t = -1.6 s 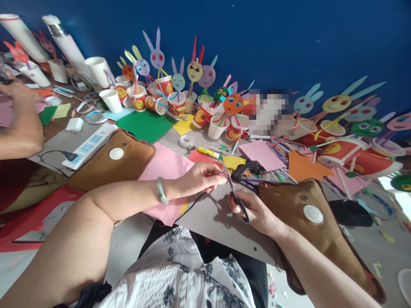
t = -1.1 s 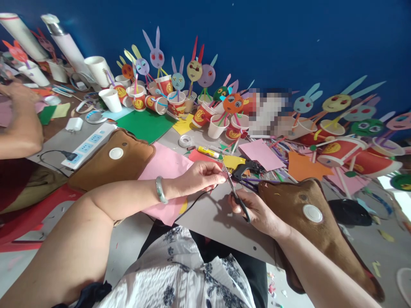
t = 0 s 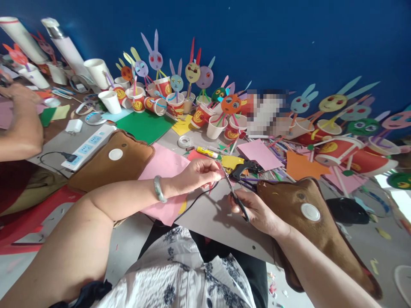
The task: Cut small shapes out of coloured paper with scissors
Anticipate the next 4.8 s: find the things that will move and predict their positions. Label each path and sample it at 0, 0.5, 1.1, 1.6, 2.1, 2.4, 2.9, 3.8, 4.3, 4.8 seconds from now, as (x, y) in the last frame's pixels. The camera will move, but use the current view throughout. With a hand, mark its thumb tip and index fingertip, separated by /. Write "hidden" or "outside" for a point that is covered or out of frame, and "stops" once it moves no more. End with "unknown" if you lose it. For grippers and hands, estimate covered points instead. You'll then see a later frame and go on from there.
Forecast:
black-handled scissors: (234, 193) (234, 193) (234, 193) (259, 183) (249, 179) (235, 182) (233, 179) (232, 181) (239, 182) (235, 190)
small pink paper piece: (220, 174) (220, 173) (220, 172) (221, 168) (222, 175) (222, 184) (214, 202) (211, 201) stops
left hand: (224, 176)/(215, 177) (224, 175)/(214, 176) (223, 173)/(214, 176) (225, 169)/(218, 174) (224, 177)/(218, 177) (222, 183)/(220, 185) (211, 199)/(211, 203) (209, 200)/(210, 203) (211, 197)/(211, 196) (222, 195)/(221, 197)
right hand: (230, 207)/(238, 212) (229, 204)/(237, 212) (229, 203)/(236, 212) (242, 190)/(245, 196) (244, 183)/(249, 189) (236, 188)/(240, 194) (235, 185)/(239, 190) (235, 186)/(240, 192) (228, 191)/(239, 198) (223, 198)/(230, 201)

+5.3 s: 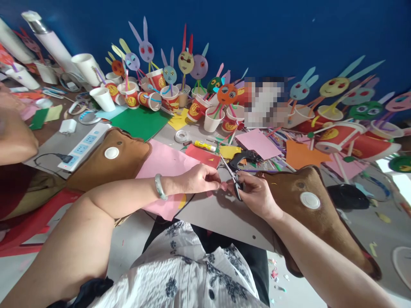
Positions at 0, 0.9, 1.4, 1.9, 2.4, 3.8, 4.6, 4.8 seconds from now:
black-handled scissors: (234, 180) (243, 175) (235, 176) (234, 175) (236, 168) (238, 169) (240, 168) (243, 168)
small pink paper piece: (223, 186) (225, 171) (227, 183) hidden hidden hidden (234, 176) (235, 175)
left hand: (221, 186)/(220, 189) (229, 172)/(220, 175) (224, 184)/(224, 186) (213, 174)/(210, 176) (205, 159)/(196, 163) (208, 204)/(207, 195) (235, 179)/(229, 179) (236, 176)/(228, 177)
right hand: (228, 185)/(234, 191) (233, 187)/(237, 188) (228, 187)/(233, 187) (231, 181)/(241, 186) (237, 176)/(244, 180) (237, 176)/(243, 181) (234, 176)/(239, 181) (235, 175)/(240, 182)

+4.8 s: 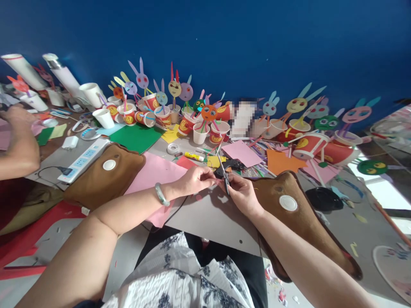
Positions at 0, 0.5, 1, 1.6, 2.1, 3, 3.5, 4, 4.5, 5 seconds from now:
black-handled scissors: (225, 175) (229, 175) (223, 181) stops
small pink paper piece: (218, 181) (219, 180) (214, 166) stops
left hand: (219, 182)/(212, 183) (222, 181)/(212, 183) (215, 168)/(212, 172) (216, 167)/(208, 177) (215, 170)/(209, 177) (216, 170)/(207, 178) (217, 168)/(207, 177) (216, 168)/(207, 178) stops
right hand: (218, 181)/(224, 187) (220, 181)/(226, 187) (214, 190)/(219, 193) (212, 193)/(218, 195) stops

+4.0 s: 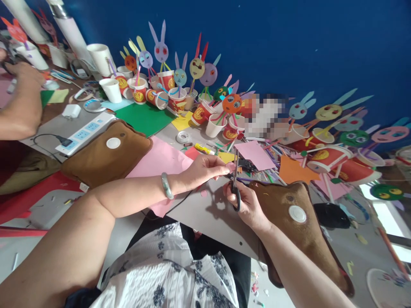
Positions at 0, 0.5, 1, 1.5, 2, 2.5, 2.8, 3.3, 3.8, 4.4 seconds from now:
left hand: (236, 167)/(222, 175) (235, 167)/(222, 174) (232, 166)/(222, 174) (230, 164)/(220, 171) (228, 163)/(219, 169) (228, 164)/(218, 170) (229, 165)/(219, 171) (228, 165)/(221, 171) (228, 165)/(222, 171) (232, 167)/(222, 172)

